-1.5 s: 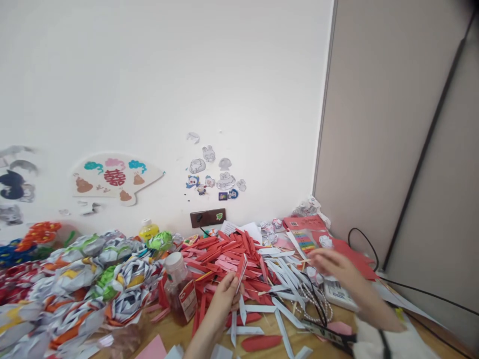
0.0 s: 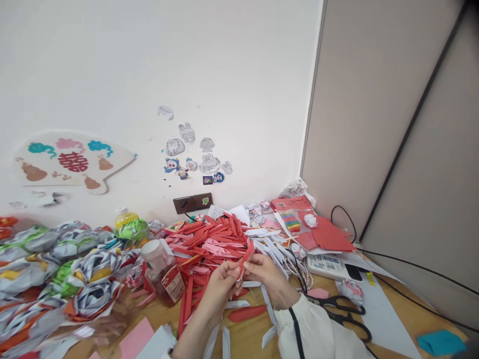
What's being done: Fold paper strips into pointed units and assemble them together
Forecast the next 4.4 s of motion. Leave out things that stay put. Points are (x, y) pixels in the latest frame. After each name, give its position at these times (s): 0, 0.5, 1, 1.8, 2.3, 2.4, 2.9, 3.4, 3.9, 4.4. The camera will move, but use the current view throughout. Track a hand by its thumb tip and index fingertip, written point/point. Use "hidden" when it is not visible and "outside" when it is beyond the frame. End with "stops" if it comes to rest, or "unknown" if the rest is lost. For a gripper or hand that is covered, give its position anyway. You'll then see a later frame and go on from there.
bundle of red and white folded paper strips: (244, 263) (244, 262) (245, 260) (240, 259) (227, 262) (227, 262) (224, 258) (245, 287) (231, 273) (233, 266)
thin white thread: (241, 264) (242, 262) (243, 261) (237, 266) (234, 268) (234, 264) (227, 265) (243, 281) (242, 275) (241, 270)
left hand: (243, 267)/(242, 270) (247, 267)/(243, 272) (247, 266)/(243, 271) (240, 264)/(238, 259) (227, 264)/(230, 255) (225, 264)/(229, 256) (225, 260)/(228, 263) (241, 288)/(242, 296) (229, 272)/(236, 274) (233, 267)/(232, 268)
right hand: (245, 264)/(240, 266) (246, 262)/(241, 262) (246, 260)/(241, 261) (244, 260)/(238, 256) (239, 270)/(235, 278) (238, 270)/(233, 278) (234, 274)/(229, 283) (243, 273)/(242, 275) (240, 278)/(235, 279) (248, 277)/(253, 287)

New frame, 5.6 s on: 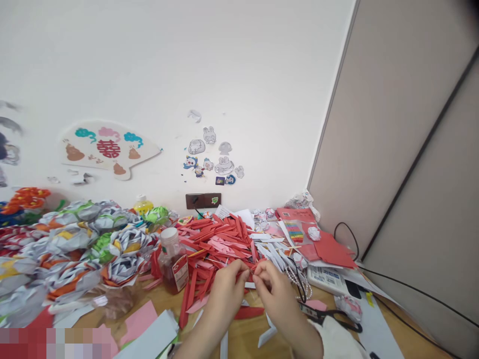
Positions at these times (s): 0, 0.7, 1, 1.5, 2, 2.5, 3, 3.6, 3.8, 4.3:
bundle of red and white folded paper strips: (249, 270) (251, 267) (249, 268) (251, 268) (250, 268) (250, 266) (233, 287) stops
thin white thread: (248, 270) (251, 269) (250, 270) (251, 268) (250, 270) (250, 268) (233, 287) (234, 289) stops
left hand: (247, 271)/(252, 280) (251, 263)/(248, 274) (250, 264)/(243, 276) (253, 264)/(246, 275) (254, 264)/(247, 276) (249, 267)/(244, 276) (236, 285)/(231, 296) (236, 283)/(232, 294) (237, 289)/(232, 293) (240, 291)/(237, 298)
right hand: (256, 278)/(256, 280) (252, 272)/(249, 275) (252, 278)/(248, 282) (251, 271)/(253, 277) (251, 270)/(254, 278) (250, 269)/(254, 278) (235, 290)/(237, 294) (237, 291)/(233, 293) (237, 293)/(233, 293) (238, 292)/(237, 297)

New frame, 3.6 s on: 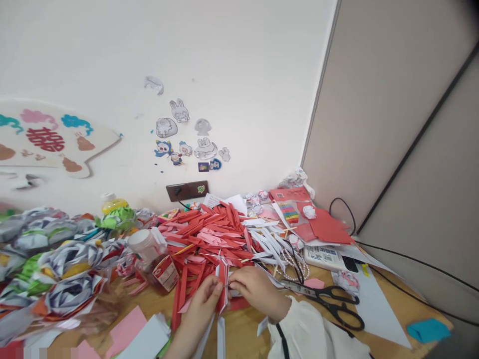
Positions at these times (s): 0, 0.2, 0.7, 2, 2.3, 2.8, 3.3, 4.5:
bundle of red and white folded paper strips: (224, 284) (223, 284) (224, 288) (216, 248) (210, 245) (218, 244) (237, 253) (232, 246)
black-handled scissors: (326, 297) (326, 297) (326, 297) (306, 299) (314, 302) (309, 298) (256, 268) (269, 239)
left hand: (226, 281)/(224, 291) (228, 286)/(225, 289) (231, 289)/(229, 295) (218, 251)/(215, 257) (213, 247)/(209, 253) (222, 245)/(217, 250) (240, 252)/(237, 259) (237, 245)/(234, 247)
right hand: (230, 286)/(226, 288) (230, 287)/(226, 288) (230, 288)/(230, 293) (318, 313)/(302, 292) (326, 324)/(305, 292) (319, 325)/(302, 286) (259, 283)/(258, 253) (274, 249)/(269, 239)

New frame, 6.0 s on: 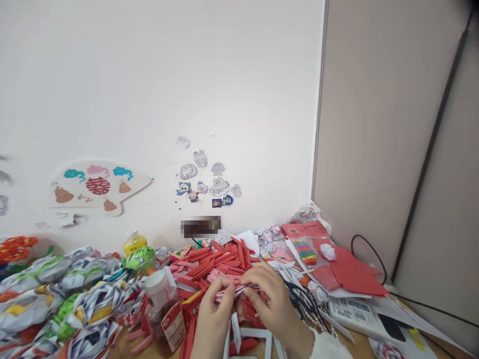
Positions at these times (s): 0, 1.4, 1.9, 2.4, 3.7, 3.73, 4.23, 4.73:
bundle of red and white folded paper strips: (238, 289) (253, 289) (257, 303) (259, 301) (245, 312) (244, 314) outside outside
left hand: (238, 280)/(239, 294) (251, 288)/(250, 285) (260, 292)/(263, 309) (260, 296)/(266, 306) (232, 318)/(240, 292) (231, 321)/(238, 299) outside outside
right hand: (246, 288)/(242, 288) (261, 273)/(256, 267) (261, 284)/(255, 279) (271, 277)/(263, 273) (251, 312)/(250, 308) (250, 316)/(249, 311) outside outside

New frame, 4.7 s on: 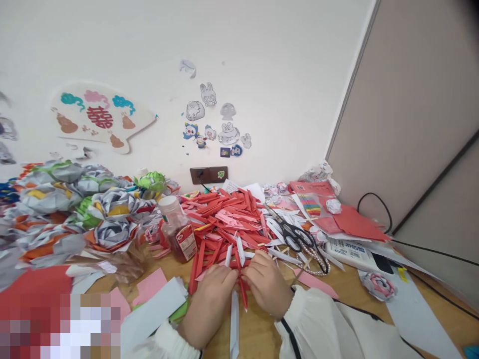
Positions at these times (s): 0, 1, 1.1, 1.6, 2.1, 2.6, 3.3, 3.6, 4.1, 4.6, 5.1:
bundle of red and white folded paper strips: (240, 272) (244, 288) (243, 288) (242, 288) (243, 290) (239, 279) (244, 286) (237, 274) (237, 274) (237, 268) (236, 272)
left hand: (231, 282)/(237, 291) (250, 287)/(253, 291) (248, 287)/(251, 291) (247, 284)/(247, 292) (248, 289)/(247, 296) (243, 278)/(244, 271) (247, 288)/(245, 284) (238, 271)/(237, 269) (238, 269)/(238, 270) (237, 268)/(236, 271) (240, 273)/(238, 276)
right hand: (246, 273)/(244, 285) (248, 285)/(248, 279) (247, 282)/(248, 278) (247, 279)/(249, 277) (246, 280)/(247, 277) (250, 274)/(247, 261) (252, 275)/(253, 269) (250, 271)/(251, 257) (245, 273)/(242, 272) (245, 272)/(243, 273) (244, 280)/(237, 268)

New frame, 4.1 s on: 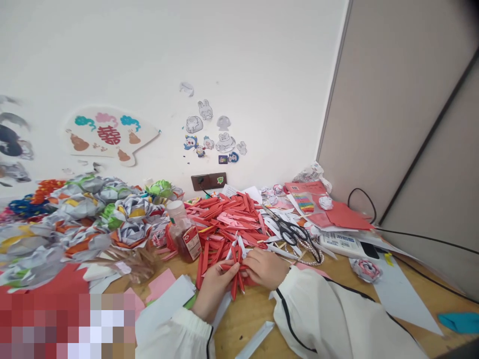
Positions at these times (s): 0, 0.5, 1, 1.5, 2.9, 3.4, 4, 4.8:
left hand: (240, 262)/(240, 264) (239, 261)/(239, 265) (242, 265)/(241, 270) (243, 271)/(244, 275) (234, 266)/(232, 254) (229, 259)/(225, 250) (236, 260)/(229, 253) (238, 263)/(235, 259)
right hand: (247, 267)/(244, 266) (247, 266)/(245, 267) (246, 273)/(239, 262) (248, 266)/(249, 270) (248, 265)/(246, 256) (249, 258)/(250, 254) (241, 267)/(238, 258) (238, 267)/(242, 253)

